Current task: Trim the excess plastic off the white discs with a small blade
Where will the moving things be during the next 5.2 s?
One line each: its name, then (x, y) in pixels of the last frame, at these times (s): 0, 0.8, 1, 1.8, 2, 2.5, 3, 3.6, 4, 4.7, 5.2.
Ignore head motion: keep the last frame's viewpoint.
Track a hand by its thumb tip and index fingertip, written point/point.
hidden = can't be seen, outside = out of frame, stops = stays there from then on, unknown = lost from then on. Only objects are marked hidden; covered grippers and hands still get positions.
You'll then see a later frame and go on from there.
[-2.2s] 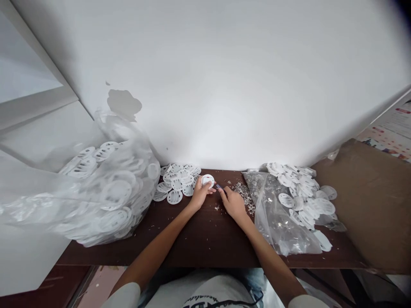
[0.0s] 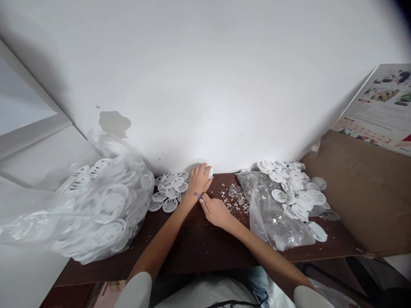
small purple-handled blade: (199, 196) (207, 194) (201, 200) (206, 200) (206, 199) (215, 193) (248, 177) (237, 185) (238, 185) (250, 183) (259, 183)
left hand: (212, 177)/(213, 168) (191, 170)/(182, 164) (186, 160)/(193, 162) (194, 165)/(197, 171) (191, 166)/(196, 172) (191, 165)/(194, 177) (206, 174)/(201, 182) (196, 171)/(199, 175) (186, 164)/(201, 166) (194, 167)/(203, 174) (203, 171)/(204, 179)
right hand: (200, 201)/(200, 199) (208, 197)/(206, 199) (203, 204)/(202, 206) (207, 203)/(210, 205) (208, 202)/(212, 204) (217, 197)/(216, 195) (246, 181)/(242, 183) (236, 186)/(236, 186) (235, 187)/(237, 186) (240, 183)/(249, 182) (256, 179)/(259, 187)

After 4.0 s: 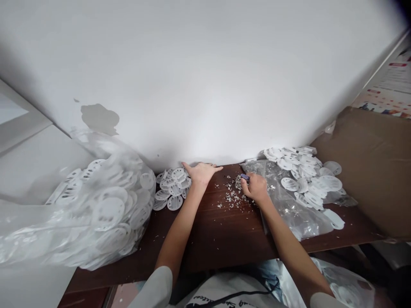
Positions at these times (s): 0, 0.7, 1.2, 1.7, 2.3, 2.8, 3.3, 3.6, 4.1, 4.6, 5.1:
small purple-handled blade: (245, 177) (258, 174) (268, 173) (289, 182) (283, 184) (287, 183) (277, 186) (237, 197) (236, 176) (236, 181) (242, 178)
white plastic disc: hidden hidden hidden hidden hidden hidden (272, 181) (220, 189) (219, 186) (219, 176) (209, 179)
left hand: (187, 159)/(204, 159) (195, 162)/(206, 168) (206, 165)/(208, 174) (207, 171)/(208, 180) (207, 169)/(211, 176) (219, 174)/(217, 188) (238, 199)/(233, 199) (233, 194)/(235, 185) (229, 192)/(233, 176) (211, 174)/(221, 175) (204, 173)/(212, 174)
right hand: (241, 179)/(244, 178) (246, 175)/(256, 173) (265, 170)/(267, 177) (279, 179)/(292, 178) (281, 183)/(282, 181) (288, 186)/(286, 179) (275, 185)/(270, 177) (230, 192)/(225, 190) (225, 178)/(226, 180) (227, 179)/(224, 178) (234, 173)/(235, 182)

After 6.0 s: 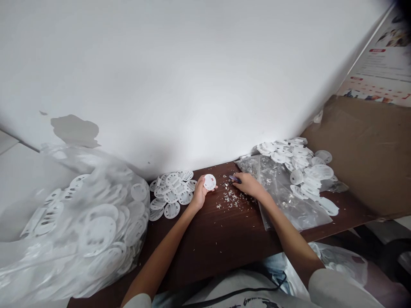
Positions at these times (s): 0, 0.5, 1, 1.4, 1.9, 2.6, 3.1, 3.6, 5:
small purple-handled blade: (234, 179) (235, 176) (232, 177) (230, 180) (227, 183) (227, 185) (225, 186) (225, 186) (226, 178)
white plastic disc: (209, 182) (210, 181) (215, 184) (219, 188) (219, 188) (219, 189) (218, 189) stops
left hand: (205, 177)/(210, 176) (204, 177)/(210, 176) (210, 179)/(218, 180) (214, 181)/(221, 182) (216, 182)/(221, 183) (214, 181)/(220, 186) (213, 181)/(219, 185) (213, 180)/(219, 185) (209, 179)/(218, 183)
right hand: (235, 183)/(235, 184) (234, 177)/(233, 180) (223, 182)/(221, 178) (221, 182)/(220, 181) (222, 183)/(220, 184) (223, 184)/(220, 182) (222, 186)/(220, 184) (223, 187)/(220, 183) (221, 182)/(223, 184)

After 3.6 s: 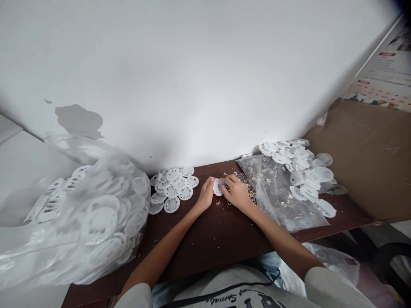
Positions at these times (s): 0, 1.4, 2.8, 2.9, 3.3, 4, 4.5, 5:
small purple-handled blade: (225, 184) (227, 176) (228, 177) (229, 177) (228, 179) (227, 182) (228, 181) hidden
white plastic disc: (218, 187) (216, 189) (216, 182) (216, 182) (216, 182) (215, 181) (215, 181) (211, 179)
left hand: (213, 178)/(219, 182) (210, 176)/(218, 180) (210, 177)/(217, 179) (209, 177)/(217, 178) (216, 182)/(217, 180) (218, 184)/(216, 182) (208, 179)/(218, 177) (208, 179)/(213, 172)

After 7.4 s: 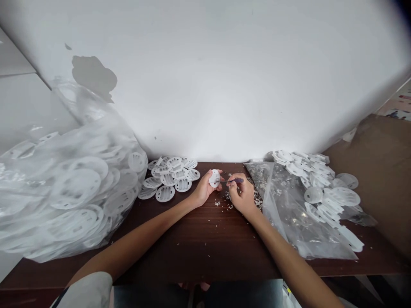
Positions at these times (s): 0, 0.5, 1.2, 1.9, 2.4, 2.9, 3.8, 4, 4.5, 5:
right hand: (232, 183)/(231, 181) (238, 177)/(236, 177) (238, 179)/(237, 176) (236, 181)/(235, 178) (236, 182)/(235, 178) (232, 182)/(229, 183) (232, 182)/(229, 181) (232, 181)/(229, 180) (231, 182)/(228, 181) (229, 183)/(226, 182)

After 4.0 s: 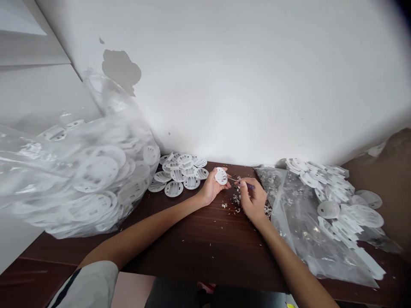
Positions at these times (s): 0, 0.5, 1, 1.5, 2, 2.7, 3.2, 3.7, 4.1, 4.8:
small purple-handled blade: (245, 184) (244, 185) (243, 184) (243, 184) (242, 183) (241, 180) (230, 192) (227, 195) (229, 194) (233, 195)
white plastic disc: (221, 176) (220, 176) (220, 176) (221, 177) (225, 174) (215, 189) (217, 192) stops
left hand: (217, 167)/(227, 169) (217, 167)/(226, 169) (217, 168)/(227, 170) (218, 168)/(229, 171) (218, 163)/(227, 172) (224, 174)/(225, 173) (226, 180)/(228, 176) (224, 180)/(227, 173) (225, 180)/(227, 173) (212, 161)/(224, 164)
right hand: (243, 183)/(240, 182) (241, 184)/(238, 183) (240, 184)/(236, 183) (241, 184)/(237, 183) (235, 183)/(235, 177) (237, 182)/(235, 176) (230, 193)/(228, 191) (227, 196)/(225, 197) (227, 196)/(226, 197) (232, 196)/(231, 195)

